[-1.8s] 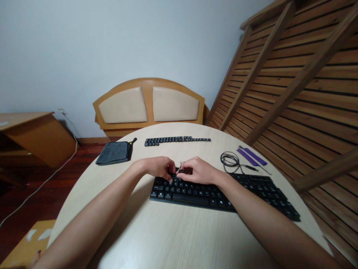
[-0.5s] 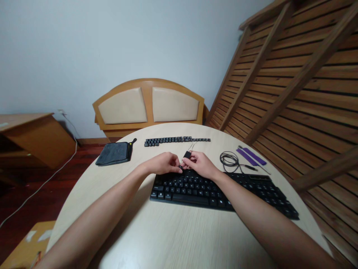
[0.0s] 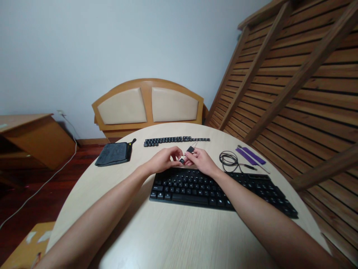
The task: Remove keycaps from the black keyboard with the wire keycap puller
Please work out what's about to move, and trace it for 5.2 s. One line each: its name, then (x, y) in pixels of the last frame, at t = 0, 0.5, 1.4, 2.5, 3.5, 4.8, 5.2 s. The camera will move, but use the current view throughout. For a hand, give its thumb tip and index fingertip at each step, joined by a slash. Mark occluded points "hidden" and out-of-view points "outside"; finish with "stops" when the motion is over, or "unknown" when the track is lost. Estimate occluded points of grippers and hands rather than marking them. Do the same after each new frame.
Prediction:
wire keycap puller: (190, 150) (191, 149) (190, 153) (190, 153) (190, 153) (191, 164) (190, 165)
black keycap: (182, 161) (183, 161) (160, 144) stops
left hand: (182, 165)/(183, 158) (184, 163)/(186, 161) (165, 143)/(166, 141) (161, 146)/(162, 144) (160, 146)/(161, 143) (179, 187)/(181, 174) (178, 187)/(181, 175)
right hand: (184, 153)/(185, 157) (185, 152)/(186, 156) (183, 153)/(186, 158) (183, 154)/(185, 158) (183, 155)/(185, 159) (185, 167)/(185, 172) (186, 168)/(186, 173)

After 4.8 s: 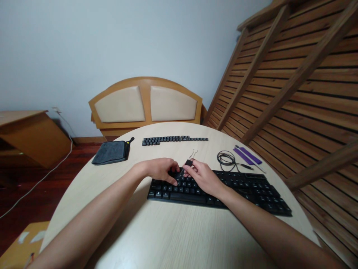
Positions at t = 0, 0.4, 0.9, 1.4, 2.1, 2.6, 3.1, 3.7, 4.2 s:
wire keycap puller: (189, 163) (189, 164) (186, 167) (186, 166) (195, 157) stops
black keycap: hidden hidden hidden hidden (185, 169) (187, 165) (188, 166) (186, 158) (161, 143)
left hand: (177, 185)/(179, 173) (176, 186)/(179, 174) (176, 187)/(179, 175) (178, 185)/(179, 174) (185, 173)/(183, 171) (186, 168)/(189, 164) (186, 168)/(190, 165) (185, 160)/(187, 158) (164, 143)/(165, 141)
right hand: (184, 166)/(184, 171) (184, 167)/(184, 172) (182, 170)/(187, 177) (183, 170)/(185, 177) (188, 159)/(187, 164) stops

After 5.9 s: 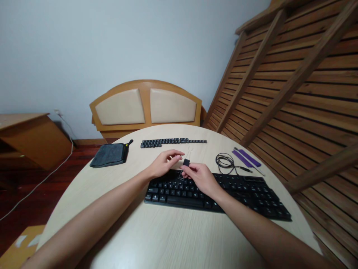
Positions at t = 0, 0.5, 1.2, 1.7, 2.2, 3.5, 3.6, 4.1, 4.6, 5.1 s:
wire keycap puller: (186, 162) (177, 162) (170, 167) (172, 169) (175, 176) (170, 169) (170, 168) (170, 167) (167, 166) (167, 167)
black keyboard: (212, 193) (212, 193) (206, 194) stops
black keycap: hidden hidden hidden hidden hidden (175, 178) (175, 178) (175, 170) (175, 163) (168, 147)
left hand: (180, 156)/(184, 156) (178, 159)/(177, 162) (171, 166)/(171, 166) (175, 172)/(173, 175) (177, 178)/(174, 182) (175, 173)/(173, 174) (175, 173)/(173, 175) (175, 172)/(171, 175) (172, 169)/(168, 172) (171, 171)/(168, 175)
right hand: (182, 166)/(182, 175) (187, 199)/(180, 174) (175, 188)/(172, 178) (177, 190)/(173, 181) (179, 188)/(175, 183) (177, 182)/(175, 176) (177, 183)/(176, 175) (175, 184)/(173, 180) (176, 168)/(176, 164) (169, 149)/(167, 148)

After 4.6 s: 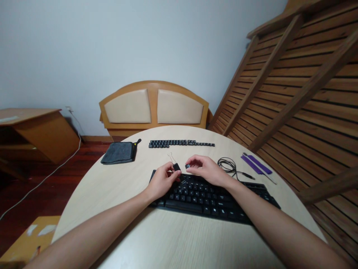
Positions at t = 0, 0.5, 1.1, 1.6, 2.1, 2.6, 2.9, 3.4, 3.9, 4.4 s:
wire keycap puller: (176, 167) (176, 169) (176, 170) (176, 171) (177, 170) (178, 170) (180, 172) (180, 174) (185, 181) (184, 179)
black keycap: (188, 166) (177, 148) (171, 146) stops
left hand: (181, 171)/(178, 174) (180, 173)/(177, 177) (181, 174)/(178, 178) (181, 174)/(178, 178) (181, 175)/(179, 178) (182, 175)/(180, 179) (184, 177)/(183, 180) (185, 179)/(183, 182) (187, 186)/(184, 189) (186, 183)/(183, 187)
right hand: (186, 171)/(185, 166) (177, 151)/(174, 149) (173, 147)/(172, 145) (173, 147)/(171, 145) (176, 153)/(175, 149) (196, 205)/(188, 177) (195, 214)/(186, 180) (191, 212)/(186, 185) (191, 211)/(186, 187) (188, 194)/(186, 188)

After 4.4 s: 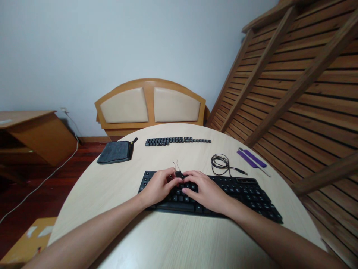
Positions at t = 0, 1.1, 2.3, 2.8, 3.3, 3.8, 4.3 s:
wire keycap puller: (179, 175) (176, 171) (174, 168) (176, 170) stops
black keycap: hidden (183, 184) (184, 168) (176, 144) (172, 142) stops
left hand: (182, 179)/(178, 183) (181, 176)/(178, 180) (178, 172)/(175, 177) (179, 176)/(176, 180) stops
right hand: (184, 190)/(182, 184) (182, 190)/(182, 181) (185, 171)/(184, 167) (179, 147)/(176, 145) (175, 144)/(172, 143) (174, 144)/(171, 142) (177, 149)/(175, 146)

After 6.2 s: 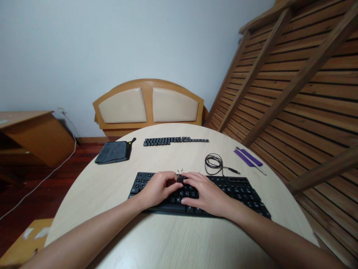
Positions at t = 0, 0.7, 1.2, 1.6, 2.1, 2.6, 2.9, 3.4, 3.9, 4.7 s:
wire keycap puller: (180, 179) (176, 173) (174, 170) stops
black keycap: hidden hidden (179, 182) (179, 185) (181, 166) (183, 152) (176, 145) (173, 143) stops
left hand: (182, 183)/(178, 188) (179, 178)/(175, 182) stops
right hand: (182, 201)/(180, 183) (179, 188)/(180, 187) (180, 188)/(180, 184) (180, 189)/(180, 181) (179, 190)/(177, 186) (183, 155)/(180, 150) (178, 146)/(175, 144) (175, 144)/(173, 141) stops

